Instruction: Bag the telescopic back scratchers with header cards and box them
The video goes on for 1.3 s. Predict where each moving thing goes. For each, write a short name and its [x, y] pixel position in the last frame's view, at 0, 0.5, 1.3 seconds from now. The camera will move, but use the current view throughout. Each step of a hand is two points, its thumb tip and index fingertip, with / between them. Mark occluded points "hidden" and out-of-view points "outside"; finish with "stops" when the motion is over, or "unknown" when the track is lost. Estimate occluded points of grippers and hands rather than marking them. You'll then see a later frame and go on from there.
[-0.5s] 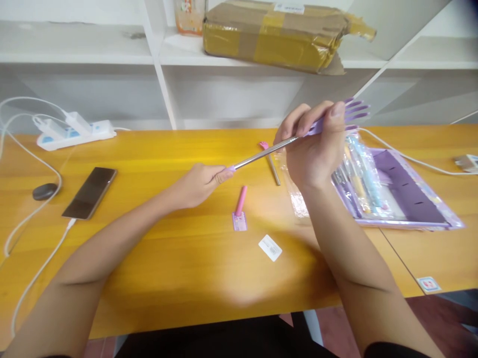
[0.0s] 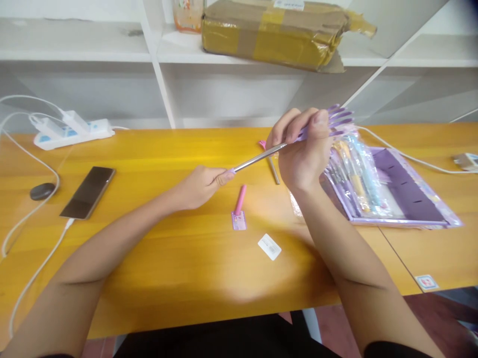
purple claw back scratcher with metal rod: [294, 141] [278, 149] [275, 154]
right hand: [317, 117]/[283, 140] [297, 129]/[271, 153] [286, 140]/[252, 153]

